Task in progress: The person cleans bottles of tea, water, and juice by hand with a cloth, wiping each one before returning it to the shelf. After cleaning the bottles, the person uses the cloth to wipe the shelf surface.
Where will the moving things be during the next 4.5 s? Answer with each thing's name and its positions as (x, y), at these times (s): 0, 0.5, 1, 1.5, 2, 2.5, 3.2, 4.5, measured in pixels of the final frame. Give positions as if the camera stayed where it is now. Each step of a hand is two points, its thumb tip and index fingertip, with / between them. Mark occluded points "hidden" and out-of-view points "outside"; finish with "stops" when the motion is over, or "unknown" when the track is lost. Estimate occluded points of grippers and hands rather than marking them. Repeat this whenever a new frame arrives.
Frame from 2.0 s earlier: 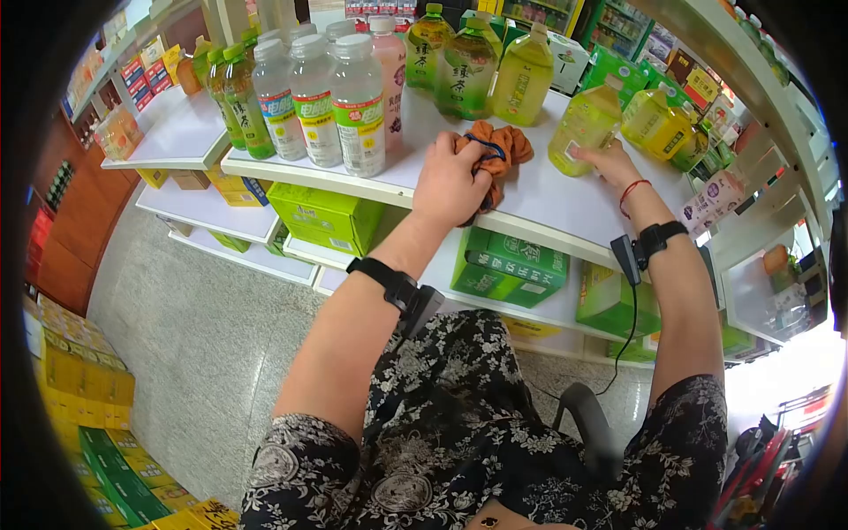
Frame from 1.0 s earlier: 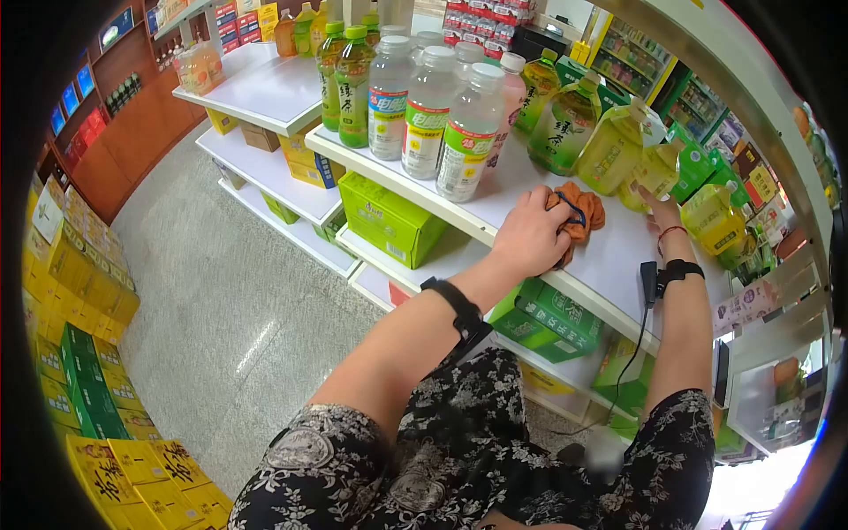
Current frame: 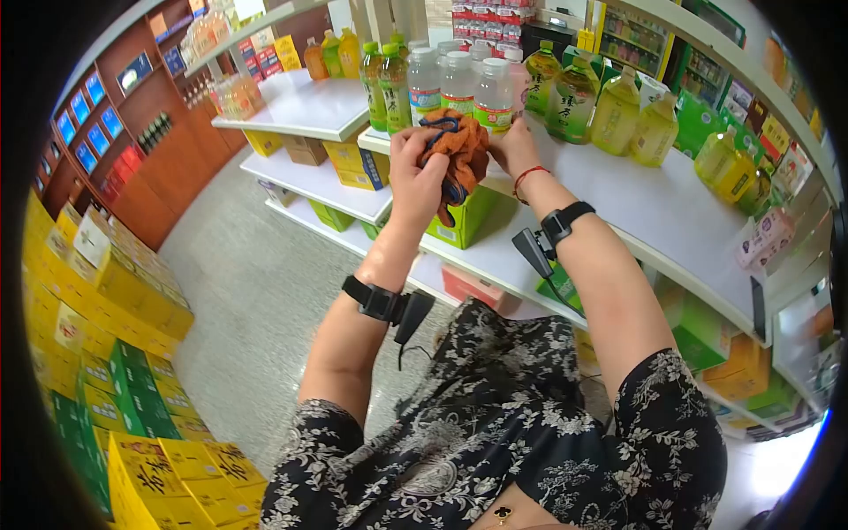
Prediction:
orange cloth with dark trim: (454, 150) (516, 128) (651, 130) (614, 195) (658, 134) (611, 190) (622, 172) (608, 171)
clear water bottle with green, red and yellow label: (493, 103) (561, 131) (654, 173) (650, 171) stops
left hand: (440, 158)/(440, 134) (498, 124)/(498, 106) (648, 113)/(649, 104) (617, 176)/(617, 169) (657, 118)/(650, 111) (613, 173)/(615, 175) (625, 152)/(625, 149) (601, 156)/(595, 149)
right hand: (475, 133)/(507, 121) (550, 163)/(568, 147) (642, 201)/(655, 184) (630, 210)/(660, 183) (631, 209)/(656, 183) (637, 205)/(654, 182) (638, 206)/(654, 182) (644, 201)/(665, 181)

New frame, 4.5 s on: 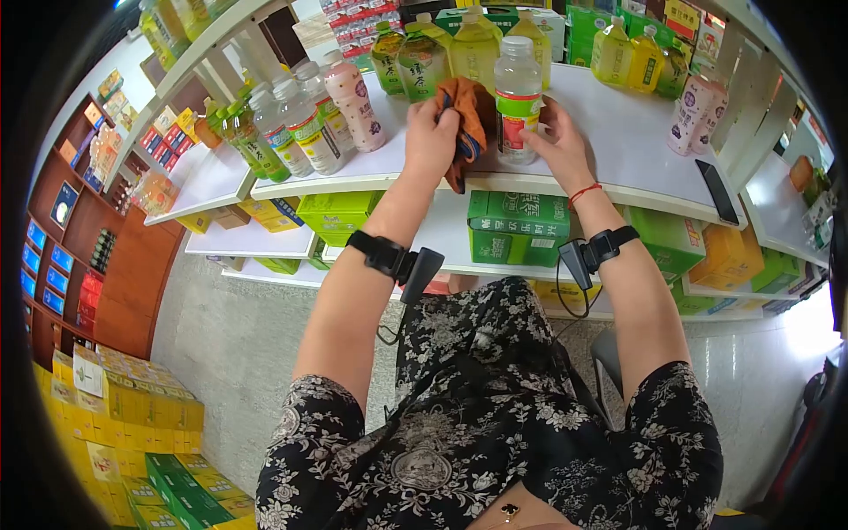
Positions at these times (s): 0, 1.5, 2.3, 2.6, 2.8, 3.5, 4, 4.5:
orange cloth with dark trim: (466, 122) (539, 140) (544, 137) (551, 120) (543, 86) (551, 98) (543, 153) (542, 112)
left hand: (450, 111)/(445, 107) (523, 139)/(495, 97) stops
right hand: (522, 134)/(543, 101) (539, 115)/(542, 93) (546, 113)/(552, 90) (550, 88)/(557, 66) (546, 67)/(557, 40) (550, 74)/(554, 51) (545, 128)/(546, 106) (545, 95)/(553, 67)

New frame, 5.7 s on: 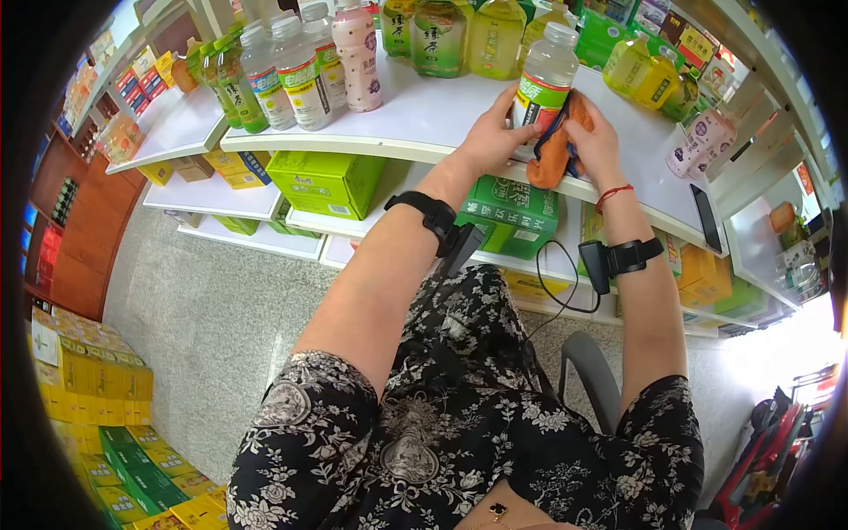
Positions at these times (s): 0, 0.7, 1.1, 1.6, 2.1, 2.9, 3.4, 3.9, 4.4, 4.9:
orange cloth with dark trim: (558, 146) (553, 144) (583, 86) (554, 145) (554, 155) (573, 140) (573, 140) (573, 140) (563, 139) (560, 138)
clear water bottle with green, red and yellow label: (543, 87) (541, 85) (539, 84) (540, 83) (542, 79) (685, 104) (678, 118) stops
left hand: (542, 131)/(526, 91) (534, 136)/(520, 89) (543, 141)/(520, 93) (537, 133)/(518, 94) (546, 139)/(530, 92) (544, 131)/(517, 96) (541, 134)/(520, 95) (539, 134)/(519, 97) (518, 122)/(505, 95) (384, 67)/(326, 61)
right hand: (567, 122)/(574, 97) (564, 124)/(571, 98) (594, 67)/(610, 44) (562, 125)/(571, 96) (530, 95)/(544, 79) (671, 101)/(689, 104) (666, 118)/(681, 121) (663, 128)/(685, 126) (534, 141)/(548, 106) (548, 129)/(583, 104)

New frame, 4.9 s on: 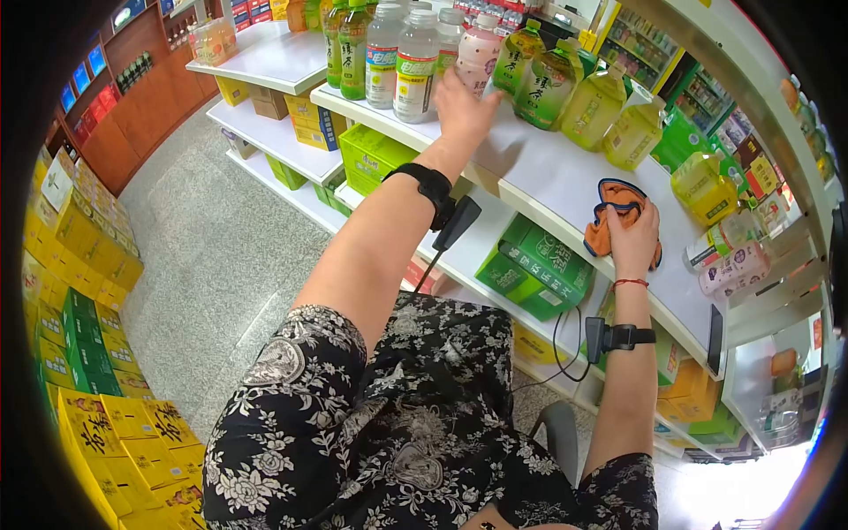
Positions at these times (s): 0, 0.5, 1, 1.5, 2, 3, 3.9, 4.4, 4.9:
orange cloth with dark trim: (616, 220) (614, 218) (612, 216) (619, 206) (603, 140) (584, 180) (582, 184) (631, 126) (588, 184)
pink drink bottle with white cap: (477, 64) (476, 63) (543, 99) (576, 121) (575, 122) (582, 125) (587, 131) (581, 136) (587, 131)
left hand: (494, 94)/(447, 65) (487, 97)/(452, 81) (539, 137)/(517, 112) (565, 165)/(545, 127) (565, 163)/(549, 127) (559, 163)/(551, 127) (559, 163)/(558, 133) (567, 173)/(559, 133) (559, 168)/(570, 140)
right hand: (611, 208)/(648, 198) (611, 212)/(637, 203) (610, 211)/(639, 205) (632, 204)/(642, 204) (614, 114)/(612, 108) (590, 158)/(594, 144) (581, 169)/(593, 158) (645, 115)/(651, 111) (590, 172)/(596, 163)

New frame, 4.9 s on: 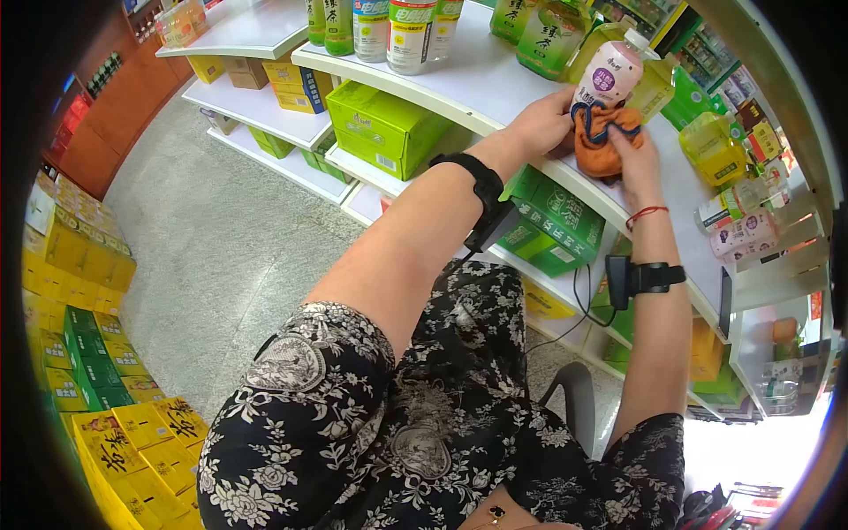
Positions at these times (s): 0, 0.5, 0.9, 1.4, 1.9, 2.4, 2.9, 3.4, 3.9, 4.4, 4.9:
orange cloth with dark trim: (603, 138) (610, 122) (620, 127) (598, 127) (633, 106) (600, 134) (627, 101) (613, 122) (610, 111) (653, 174) (665, 191)
pink drink bottle with white cap: (606, 83) (597, 86) (596, 85) (604, 85) (589, 119) (603, 90) (589, 124) (597, 80) (599, 69) (593, 85) (611, 86)
left hand: (578, 121)/(588, 92) (572, 119)/(577, 91) (582, 121)/(591, 95) (581, 124)/(584, 95) (589, 127)/(584, 93) (584, 133)/(584, 92) (591, 122)/(589, 105) (588, 127)/(591, 94) (592, 129)/(590, 99) (583, 126)/(573, 90) (614, 125)/(600, 106)
right hand: (610, 127)/(614, 117) (625, 111)/(630, 102) (643, 110)/(646, 94) (606, 127)/(617, 112) (672, 88)/(682, 77) (611, 130)/(623, 116) (649, 80)/(668, 67) (630, 108)/(642, 94) (626, 110)/(649, 97) (660, 180)/(678, 158) (670, 202)/(690, 187)

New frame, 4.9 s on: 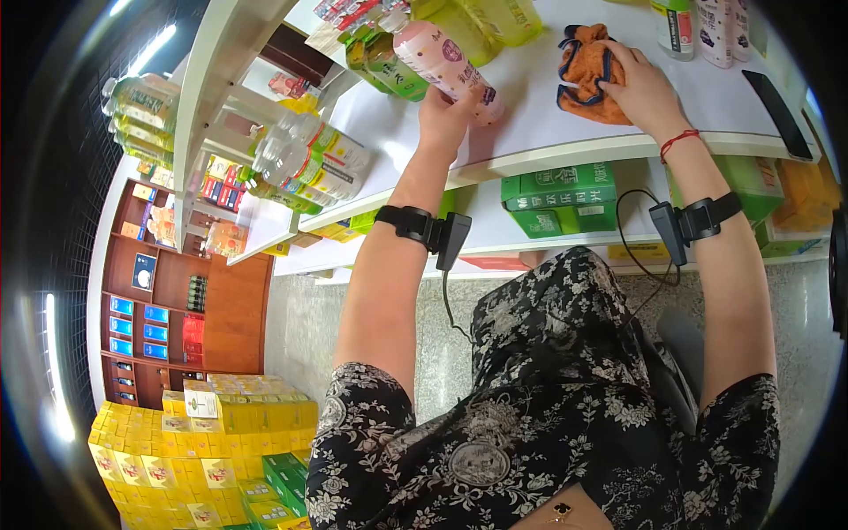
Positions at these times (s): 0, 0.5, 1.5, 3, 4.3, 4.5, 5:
orange cloth with dark trim: (591, 77) (597, 71) (609, 76) (583, 106) (620, 87) (628, 85) (628, 76)
pink drink bottle with white cap: (444, 66) outside outside outside (691, 22) stops
left hand: (480, 89)/(464, 84) (573, 41)/(553, 28) (596, 30)/(569, 20) (600, 24)/(587, 17) (645, 16)/(649, 12) outside outside
right hand: (608, 80)/(606, 42) (612, 77)/(619, 38) (615, 73)/(635, 46) (593, 104)/(584, 64) (641, 89)/(639, 55) (648, 91)/(647, 52) (652, 91)/(649, 52)

